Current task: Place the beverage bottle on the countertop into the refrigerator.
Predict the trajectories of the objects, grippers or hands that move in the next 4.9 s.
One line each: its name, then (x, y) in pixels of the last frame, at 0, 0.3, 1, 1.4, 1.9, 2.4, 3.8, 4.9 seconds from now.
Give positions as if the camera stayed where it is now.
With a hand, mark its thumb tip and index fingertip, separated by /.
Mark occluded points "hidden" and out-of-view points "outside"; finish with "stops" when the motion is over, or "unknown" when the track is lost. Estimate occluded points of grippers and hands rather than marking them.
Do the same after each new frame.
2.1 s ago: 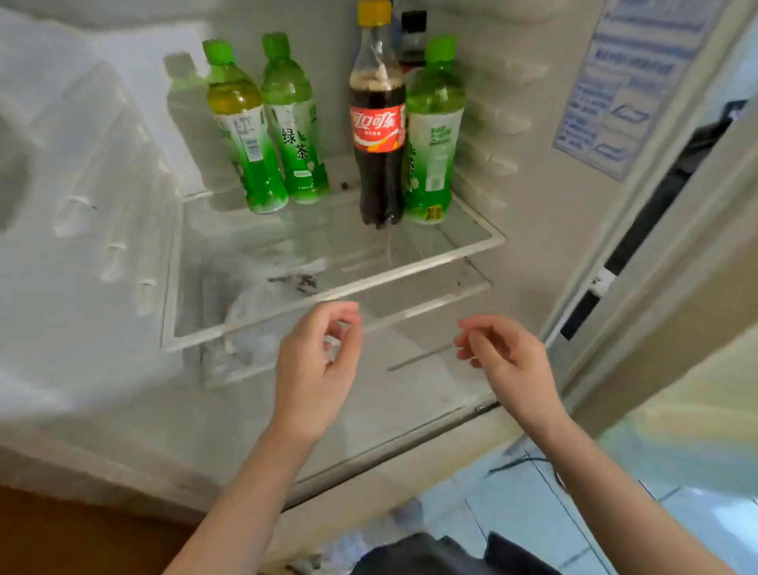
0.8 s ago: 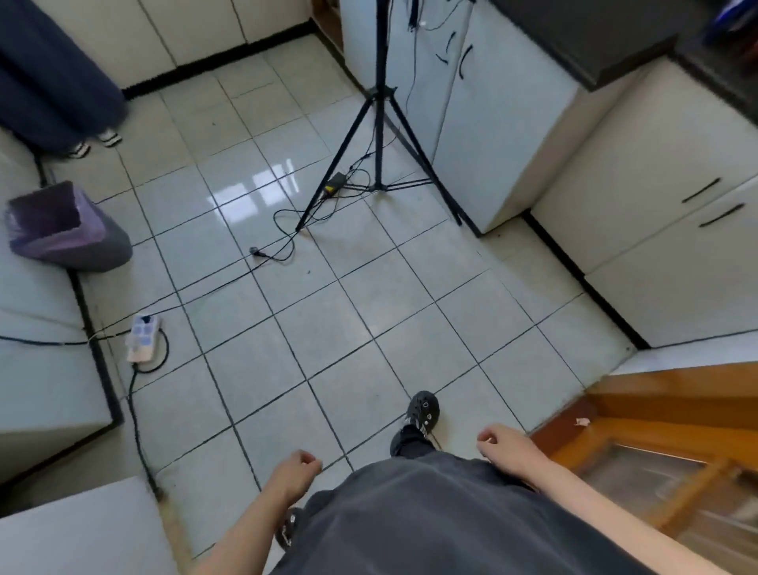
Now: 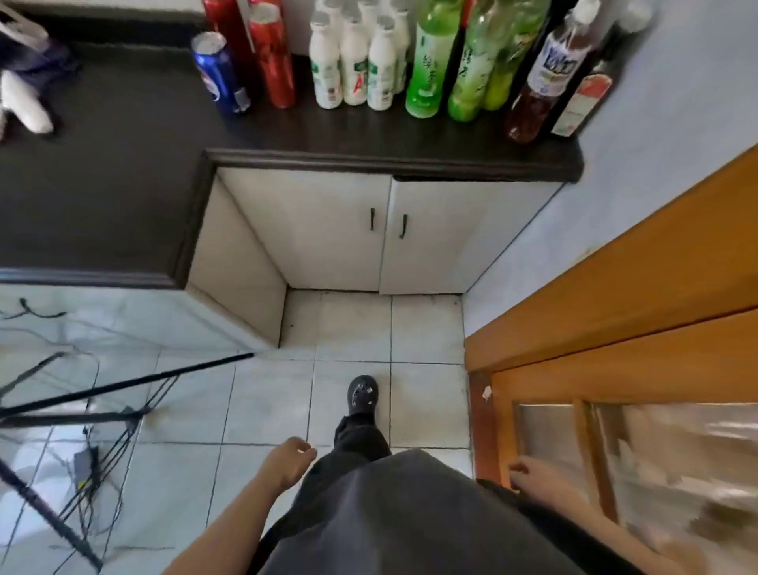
green tea bottle with green cap and white-green label: (432, 57) (432, 57) (432, 57) (432, 57) (431, 52) (424, 61) (355, 496) hidden
Suntory oolong tea bottle with white cap: (550, 76) (550, 76) (550, 76) (550, 76) (542, 73) (532, 91) (340, 363) hidden
left hand: (312, 452)/(306, 453) (337, 305)/(330, 312) (465, 113)/(472, 107) (454, 43)/(417, 26) outside (432, 11)/(429, 12) (264, 535)/(279, 511) unknown
right hand: (505, 471)/(503, 475) (499, 375)/(495, 373) (572, 97)/(580, 84) (577, 72)/(592, 55) (540, 45)/(567, 33) (525, 59)/(561, 50) (317, 370)/(295, 335) unknown

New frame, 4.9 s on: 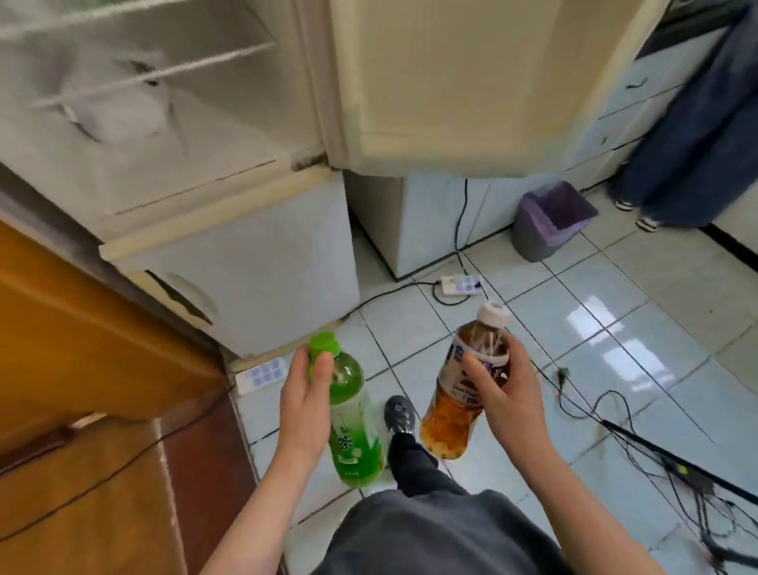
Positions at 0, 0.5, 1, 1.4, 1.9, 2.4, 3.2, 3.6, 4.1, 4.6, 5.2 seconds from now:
green tea bottle with green cap and white-green label: (347, 417) (238, 251) (117, 85) outside outside outside outside outside hidden hidden hidden
Suntory oolong tea bottle with white cap: (465, 384) (320, 187) (206, 46) outside outside outside outside outside hidden hidden hidden
left hand: (325, 354)/(336, 343) (186, 196)/(200, 194) outside/(84, 7) outside outside outside (218, 76)/(224, 65) (292, 256)/(294, 262) (348, 409)/(343, 407) outside outside
right hand: (466, 359)/(482, 327) (302, 159)/(316, 139) (181, 8)/outside outside outside outside (269, 71)/(272, 80) (353, 288)/(356, 300) outside outside outside

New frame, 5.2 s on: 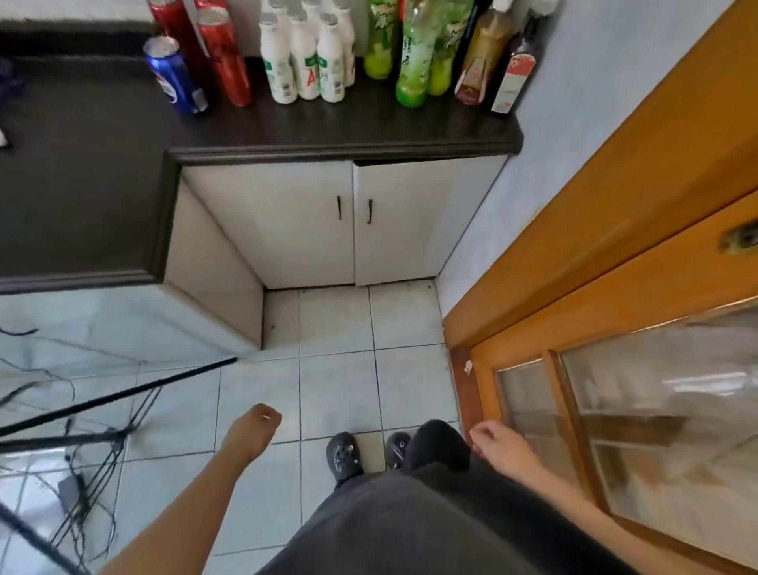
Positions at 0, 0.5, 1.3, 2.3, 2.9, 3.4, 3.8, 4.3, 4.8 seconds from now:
green tea bottle with printed lime cap: (418, 50) (418, 50) (418, 50) (407, 55) (371, 78) (347, 214) (341, 286) outside outside
amber energy drink bottle with gold-red label: (483, 56) (483, 56) (483, 56) (466, 65) (457, 101) (396, 166) (367, 233) (282, 516) outside
left hand: (277, 415)/(275, 419) (363, 285)/(365, 293) outside outside (349, 1)/outside (308, 149)/(316, 154) (282, 240)/(293, 238) outside unknown
right hand: (471, 431)/(468, 434) (481, 280)/(481, 288) (497, 10)/outside (462, 17)/(472, 23) (480, 20)/(470, 26) (388, 90)/(381, 106) (325, 180)/(325, 196) (166, 550)/(186, 546) unknown

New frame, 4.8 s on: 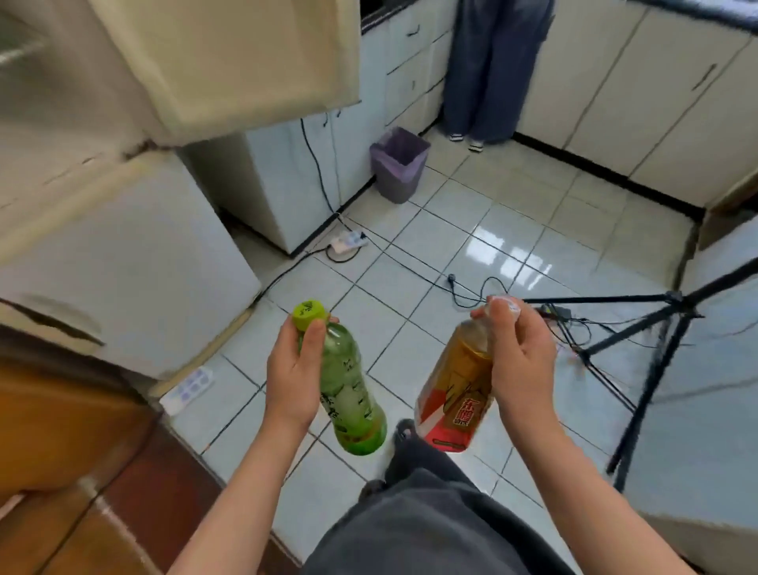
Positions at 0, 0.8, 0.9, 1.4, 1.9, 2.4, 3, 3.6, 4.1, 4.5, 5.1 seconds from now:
green tea bottle with printed lime cap: (342, 383) (34, 212) (5, 203) outside outside outside outside outside outside outside hidden
amber energy drink bottle with gold-red label: (462, 382) (141, 177) (109, 169) outside outside outside outside outside outside outside hidden
left hand: (316, 318)/(332, 316) outside/(15, 201) outside outside outside outside outside outside outside outside (144, 257)/(145, 266)
right hand: (495, 302)/(475, 312) (121, 118)/(121, 132) (87, 113)/(85, 125) outside outside outside outside outside outside outside (227, 259)/(237, 264)

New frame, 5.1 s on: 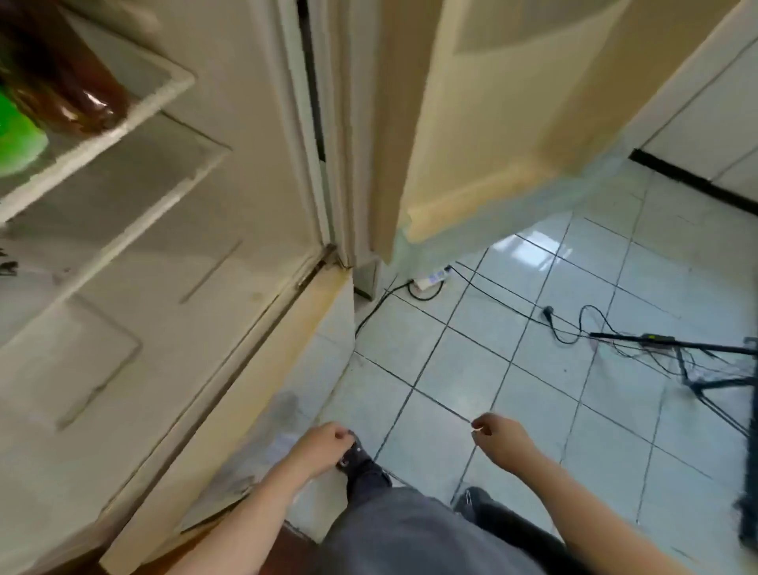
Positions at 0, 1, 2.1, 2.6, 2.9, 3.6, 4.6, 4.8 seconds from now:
left hand: (352, 435)/(350, 443) outside outside unknown
right hand: (474, 432)/(471, 425) outside outside unknown

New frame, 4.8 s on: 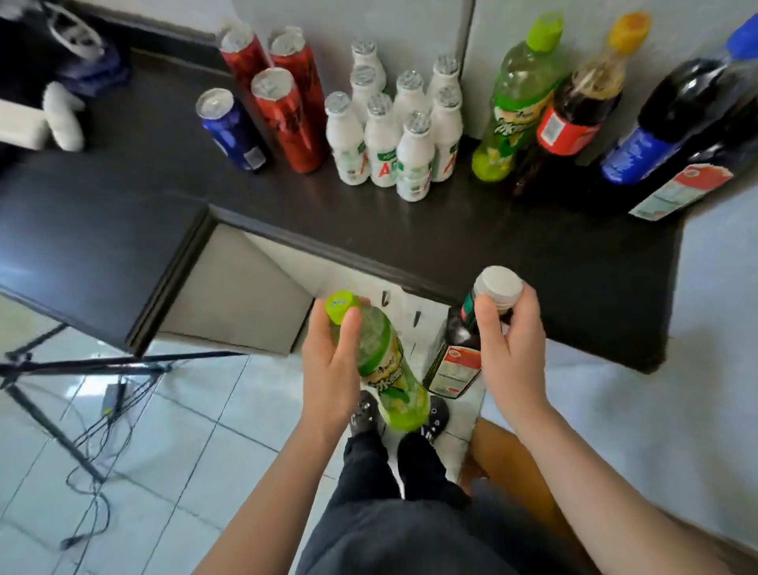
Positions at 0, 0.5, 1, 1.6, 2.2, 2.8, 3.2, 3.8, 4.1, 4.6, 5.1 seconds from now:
iced green tea bottle with lime cap and yellow-green label: (381, 364) (205, 532) outside outside outside hidden hidden hidden hidden hidden hidden
dark square bottle with white cap and red label: (467, 338) (280, 491) outside outside outside hidden hidden hidden hidden hidden hidden
left hand: (353, 307)/(366, 306) (107, 515)/(141, 488) outside outside unknown
right hand: (476, 292)/(487, 277) (207, 481)/(221, 450) outside outside unknown

